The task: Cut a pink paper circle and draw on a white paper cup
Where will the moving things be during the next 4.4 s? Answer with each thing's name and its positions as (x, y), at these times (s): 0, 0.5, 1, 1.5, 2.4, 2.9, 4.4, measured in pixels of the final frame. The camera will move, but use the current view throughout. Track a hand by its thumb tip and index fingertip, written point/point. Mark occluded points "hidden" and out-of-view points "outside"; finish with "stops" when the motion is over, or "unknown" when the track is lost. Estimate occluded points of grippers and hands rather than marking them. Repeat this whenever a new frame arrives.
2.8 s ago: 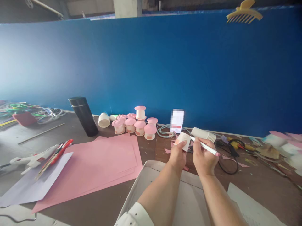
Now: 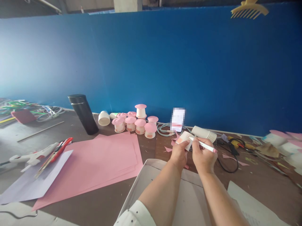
white paper cup: (186, 140) (186, 140) (185, 140) (179, 137) (179, 138) (182, 139) (184, 139)
left hand: (190, 140)/(188, 135) (191, 140)/(189, 135) (190, 140)/(188, 134) (180, 136)/(178, 132) (183, 137)/(180, 132) (188, 138)/(186, 134) (190, 139)/(187, 133)

